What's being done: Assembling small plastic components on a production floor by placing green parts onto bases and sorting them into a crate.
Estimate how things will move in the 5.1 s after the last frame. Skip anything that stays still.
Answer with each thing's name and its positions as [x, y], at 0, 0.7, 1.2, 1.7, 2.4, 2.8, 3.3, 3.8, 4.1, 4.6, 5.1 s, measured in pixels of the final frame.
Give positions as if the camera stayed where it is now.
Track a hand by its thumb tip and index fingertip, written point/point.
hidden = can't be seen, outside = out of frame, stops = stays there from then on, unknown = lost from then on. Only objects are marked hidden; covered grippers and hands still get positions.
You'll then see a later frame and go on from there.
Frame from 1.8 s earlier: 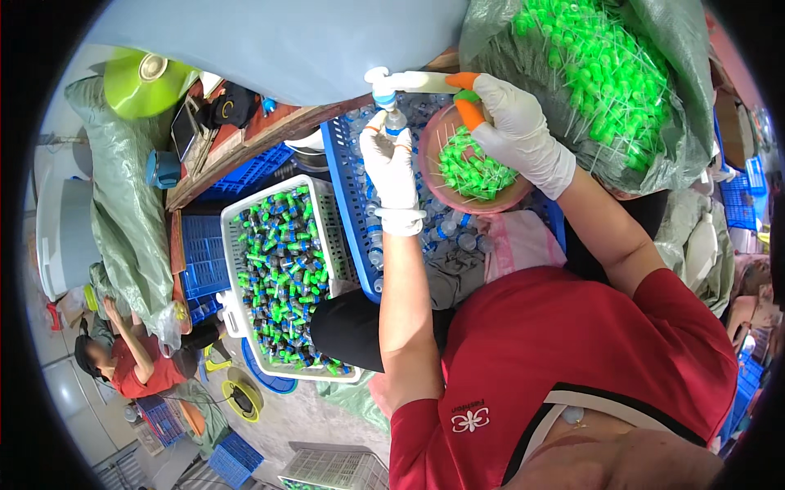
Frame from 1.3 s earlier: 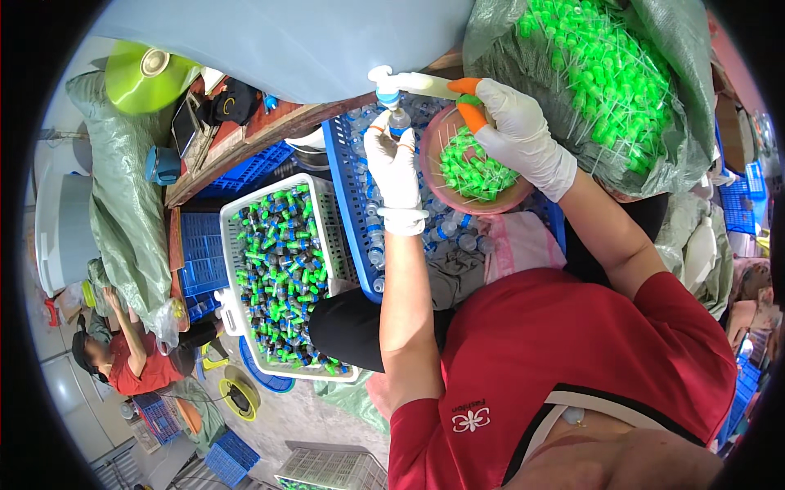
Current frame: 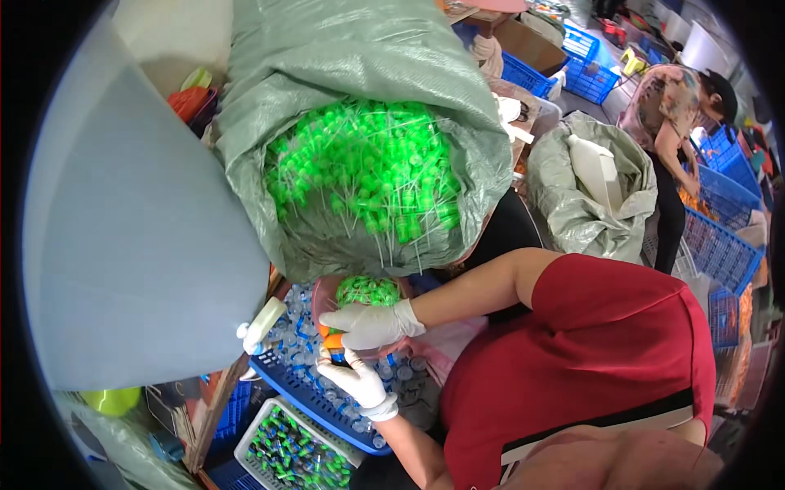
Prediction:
small clear bottle with blue band: [337, 355] [350, 373] [367, 368] [389, 379] hidden hidden hidden hidden hidden hidden hidden
green cap with thin stem: [334, 332] [350, 360] [370, 356] [394, 364] hidden hidden hidden hidden hidden hidden hidden
small clear bottle with blue band: hidden hidden hidden hidden hidden [322, 368] [290, 342] [289, 339] [289, 339] [290, 340] [328, 344]
green cap with thin stem: hidden hidden hidden hidden hidden [342, 311] [309, 313] [303, 303] [303, 303] [302, 304] [325, 328]
left hand: [345, 349]/[329, 347] [358, 367]/[346, 360] [378, 364]/[363, 355] [400, 378]/[383, 368] [334, 375]/[326, 375] [327, 372]/[318, 379] [301, 343]/[279, 337] [297, 338]/[278, 332] [298, 339]/[279, 333] [301, 340]/[281, 333] [336, 343]/[321, 331]
right hand: [342, 346]/[334, 339] [365, 358]/[357, 352] [374, 359]/[361, 345] [399, 372]/[394, 363] [356, 326]/[343, 317] [345, 321]/[340, 307] [311, 325]/[298, 317] [307, 310]/[289, 303] [307, 310]/[290, 303] [307, 311]/[288, 303] [331, 330]/[317, 323]

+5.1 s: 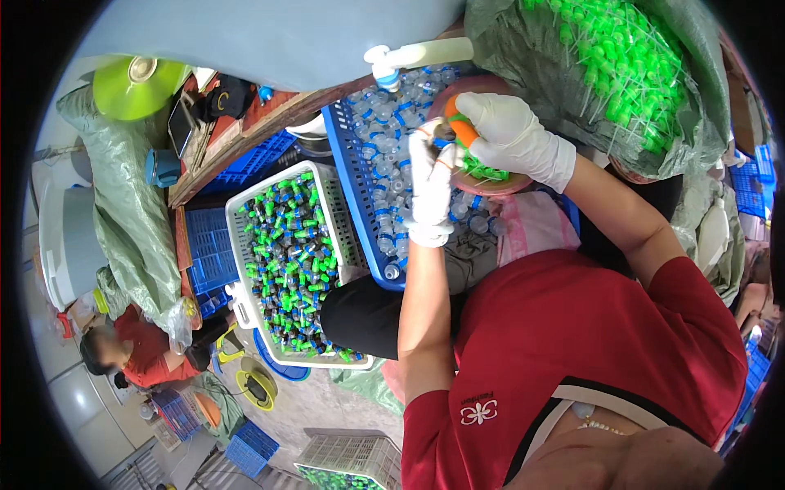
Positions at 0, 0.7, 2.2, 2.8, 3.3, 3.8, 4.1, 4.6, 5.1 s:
small clear bottle with blue band: [440, 138] [458, 155] hidden hidden hidden hidden hidden hidden hidden
green cap with thin stem: [460, 119] [477, 140] hidden hidden hidden hidden hidden hidden hidden
small clear bottle with blue band: hidden hidden [387, 156] [408, 103] [406, 101] [406, 101] [414, 118] [458, 138] [455, 151]
green cap with thin stem: hidden hidden [488, 126] [486, 65] [481, 72] [481, 71] [487, 86] [475, 120] [471, 134]
left hand: [452, 143]/[442, 121] [465, 162]/[451, 139] [402, 155]/[389, 146] [407, 115]/[394, 94] [415, 108]/[397, 86] [415, 109]/[395, 86] [425, 124]/[405, 102] [472, 145]/[461, 122] [462, 158]/[451, 136]
right hand: [464, 127]/[456, 109] [481, 144]/[466, 129] [493, 143]/[474, 119] [477, 75]/[463, 48] [479, 80]/[459, 55] [476, 79]/[458, 54] [476, 96]/[466, 65] [469, 126]/[463, 114] [484, 145]/[467, 126]

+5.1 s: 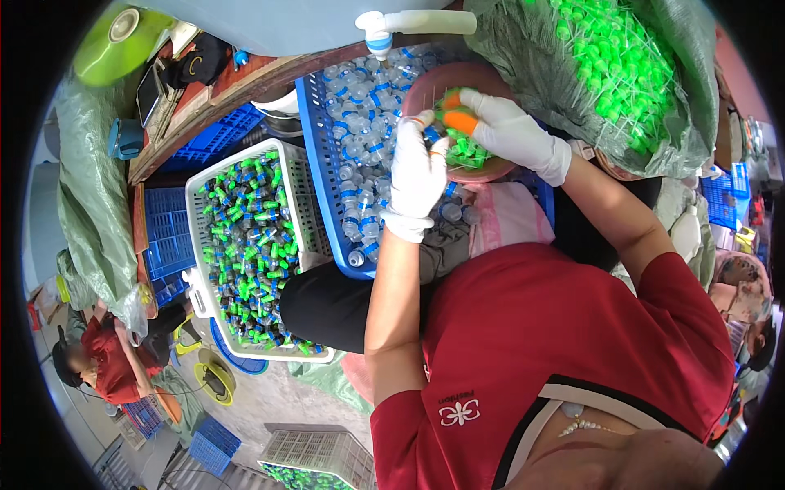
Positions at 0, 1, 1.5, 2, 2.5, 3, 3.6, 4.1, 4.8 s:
small clear bottle with blue band: hidden [349, 175] [381, 96] [384, 78] [388, 86] [392, 94] [423, 121] [457, 125] [439, 144]
green cap with thin stem: hidden hidden [479, 78] [476, 51] [475, 51] [484, 66] [466, 99] [477, 101] [464, 133]
left hand: [440, 141]/[430, 117] [368, 182]/[363, 175] [392, 98]/[380, 82] [401, 84]/[376, 62] unknown
right hand: [465, 129]/[447, 109] [463, 141]/[453, 133] [470, 89]/[469, 66] [473, 63]/[454, 33] [470, 61]/[455, 34] [471, 78]/[464, 36] [468, 104]/[465, 86] [469, 110]/[460, 100] [467, 140]/[454, 126]

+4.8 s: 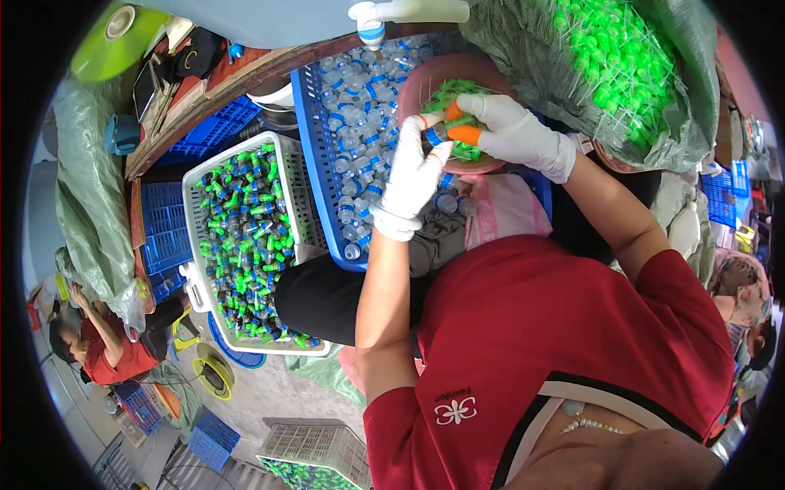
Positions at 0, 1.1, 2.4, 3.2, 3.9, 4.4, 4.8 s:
small clear bottle with blue band: hidden [373, 105] [382, 68] [421, 103] [454, 125] [434, 139] hidden
green cap with thin stem: hidden [470, 94] [471, 44] [489, 69] [473, 109] [455, 127] hidden
left hand: [447, 144]/[439, 119] [381, 115]/[365, 96] [392, 74]/[377, 53] [434, 111]/[423, 86] [461, 137]/[454, 108] [446, 148]/[433, 122] [337, 170]/[329, 155]
right hand: [464, 131]/[451, 117] [464, 107]/[463, 87] [471, 53]/[455, 25] [479, 82]/[476, 59] [470, 120]/[464, 111] [457, 132]/[446, 117] [460, 131]/[456, 125]

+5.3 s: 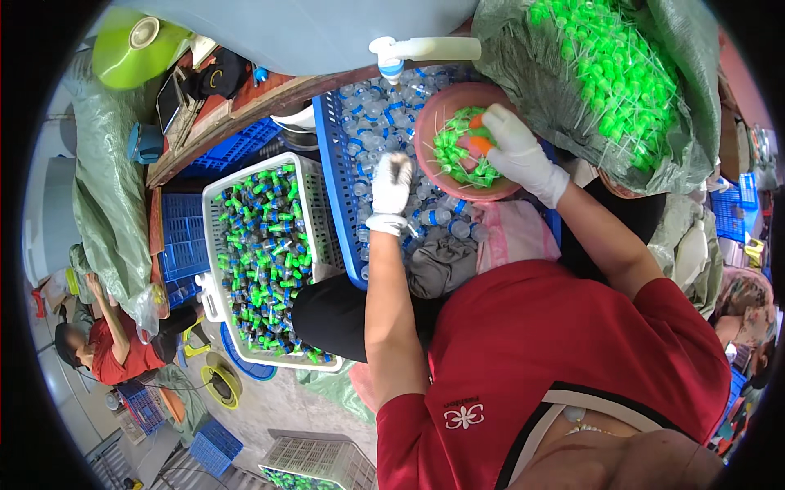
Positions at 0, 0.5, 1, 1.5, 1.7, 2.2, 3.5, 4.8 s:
small clear bottle with blue band: [396, 169] [398, 98] [399, 95] [400, 94] [401, 95] [425, 125] [452, 182] hidden
green cap with thin stem: [482, 132] [496, 75] [483, 72] [483, 73] [483, 74] [471, 106] [476, 169] hidden
left hand: [411, 159]/[407, 153] [408, 95]/[400, 89] [412, 103]/[394, 84] [413, 104]/[393, 85] [413, 104]/[393, 86] [436, 130]/[423, 114] [462, 190]/[455, 168] [422, 138]/[402, 111]
right hand: [484, 141]/[477, 124] [476, 88]/[483, 61] [474, 80]/[468, 59] [474, 81]/[467, 60] [475, 81]/[469, 60] [463, 115]/[460, 89] [478, 180]/[470, 160] [456, 159]/[448, 147]

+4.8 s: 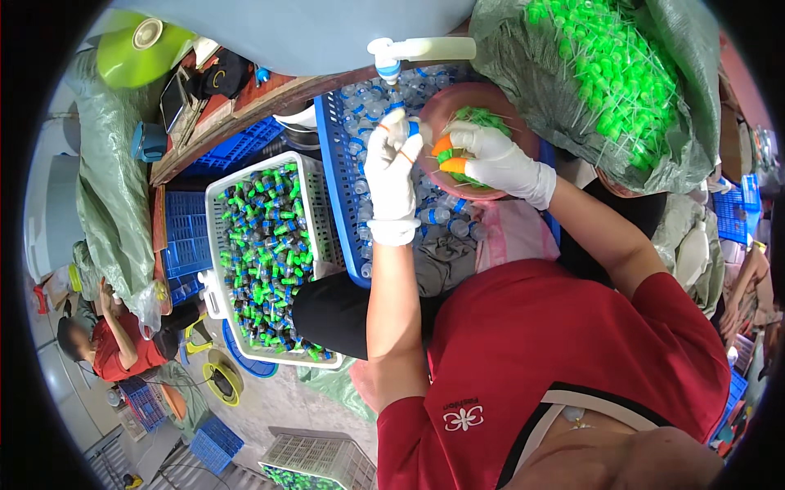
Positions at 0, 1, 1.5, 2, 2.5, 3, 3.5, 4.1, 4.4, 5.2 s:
small clear bottle with blue band: [412, 130] [398, 97] [399, 98] [436, 127] [452, 139] [444, 156] hidden hidden hidden hidden
green cap with thin stem: [451, 154] [477, 76] [480, 76] [460, 115] [469, 125] [465, 145] hidden hidden hidden hidden
small clear bottle with blue band: hidden hidden hidden hidden hidden hidden hidden [390, 154] [394, 103] [399, 96]
green cap with thin stem: hidden hidden hidden hidden hidden hidden hidden [476, 126] [474, 93] [479, 77]
left hand: [420, 140]/[400, 113] [412, 103]/[390, 87] [412, 106]/[392, 91] [448, 141]/[437, 117] [459, 145]/[449, 125] [454, 166]/[449, 143] [329, 197]/[315, 182] [408, 154]/[394, 149] [407, 100]/[397, 90] [414, 106]/[391, 83]
right hand: [454, 160]/[446, 148] [478, 84]/[461, 60] [477, 83]/[462, 56] [462, 122]/[457, 106] [473, 134]/[458, 122] [472, 152]/[460, 140] [464, 151]/[460, 142] [474, 135]/[472, 118] [468, 104]/[471, 83] [480, 86]/[462, 59]

